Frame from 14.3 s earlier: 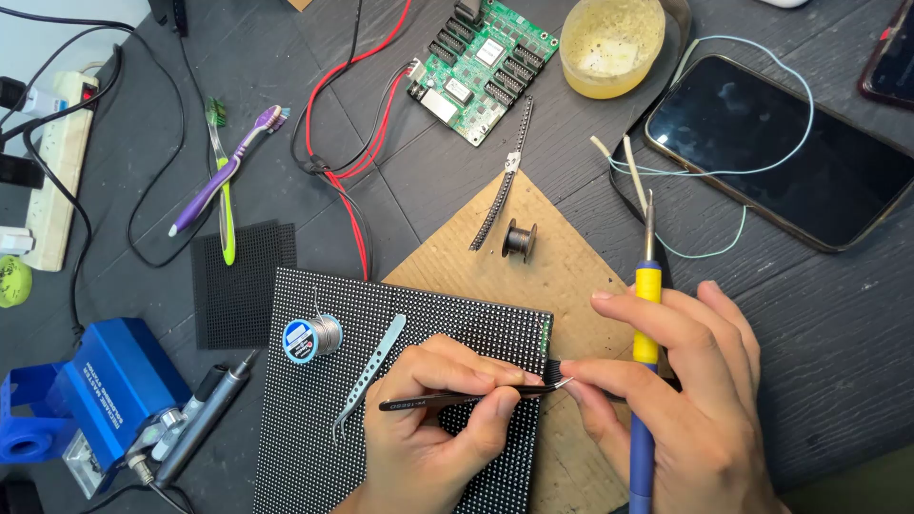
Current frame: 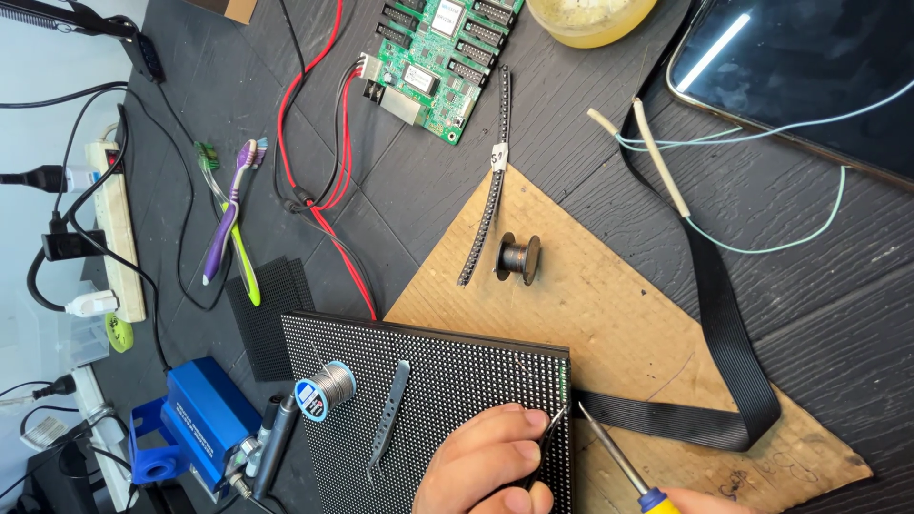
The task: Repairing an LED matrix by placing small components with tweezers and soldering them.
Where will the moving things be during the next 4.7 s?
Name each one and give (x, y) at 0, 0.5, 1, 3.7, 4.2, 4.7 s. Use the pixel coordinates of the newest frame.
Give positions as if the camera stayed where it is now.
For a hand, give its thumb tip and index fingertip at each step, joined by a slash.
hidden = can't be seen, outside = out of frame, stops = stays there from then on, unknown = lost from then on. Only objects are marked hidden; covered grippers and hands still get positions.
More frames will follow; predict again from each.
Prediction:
blue and yellow soldering iron: hidden hidden (722, 505) outside hidden hidden
black curved tweezers: (531, 454) (538, 469) outside hidden outside outside
left hand: (541, 496)/(532, 484) outside/(533, 507) outside unknown

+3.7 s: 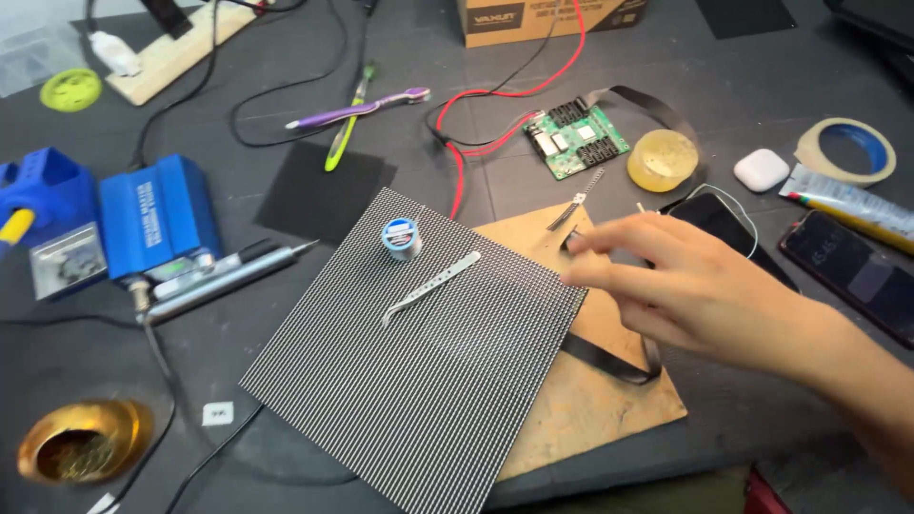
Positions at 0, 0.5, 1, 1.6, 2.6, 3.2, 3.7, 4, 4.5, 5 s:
black curved tweezers: hidden (490, 362) (527, 284) (543, 290) (557, 310) stops
right hand: (612, 291)/(566, 284) (576, 294)/(555, 269) (573, 285)/(560, 263) (590, 275)/(581, 277) (592, 276)/(592, 278) (591, 276)/(595, 279) (591, 276)/(593, 279) (591, 278)/(591, 278) (588, 280)/(588, 275) (586, 279)/(583, 273)

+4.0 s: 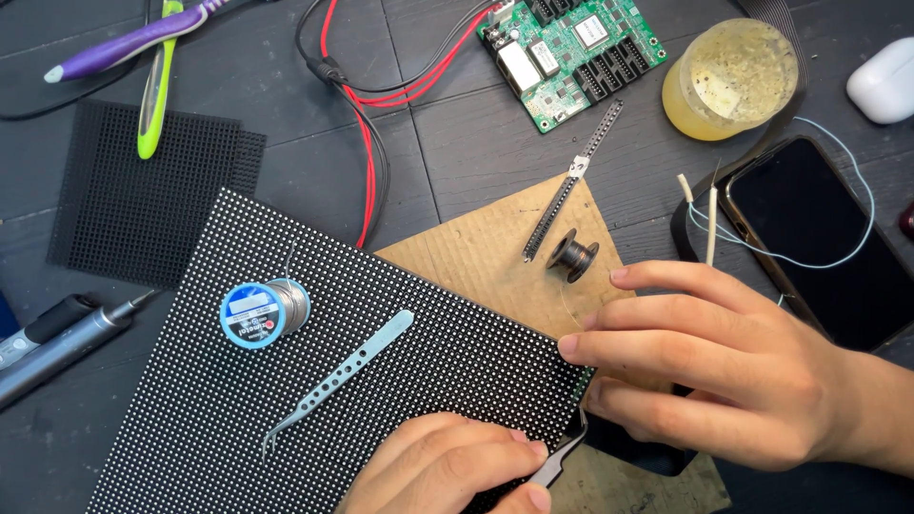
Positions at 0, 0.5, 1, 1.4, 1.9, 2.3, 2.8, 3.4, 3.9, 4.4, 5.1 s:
right hand: (609, 403)/(607, 392) (604, 408)/(603, 389) (599, 407)/(592, 386) (601, 414)/(615, 397) (594, 413)/(597, 394) (592, 407)/(592, 391) (594, 409)/(593, 395) (599, 411)/(584, 390) (603, 411)/(585, 394) (606, 402)/(585, 398) (588, 397)/(589, 397)

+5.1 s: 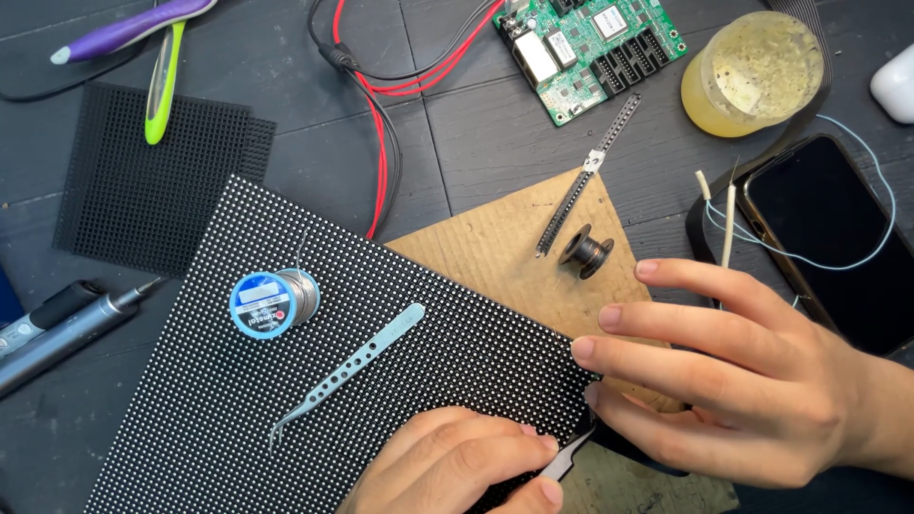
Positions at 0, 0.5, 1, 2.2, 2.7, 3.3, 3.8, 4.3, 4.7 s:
black curved tweezers: (550, 473) (550, 475) (555, 480) outside hidden hidden hidden hidden outside
left hand: (553, 463)/(551, 449) (555, 463)/(549, 451) (565, 470)/(555, 459) outside unknown
right hand: (603, 395)/(604, 395) (629, 408)/(611, 398) (631, 415)/(639, 398) (746, 476)/(671, 419) (663, 298)/(633, 273) (691, 351)/(660, 304) unknown

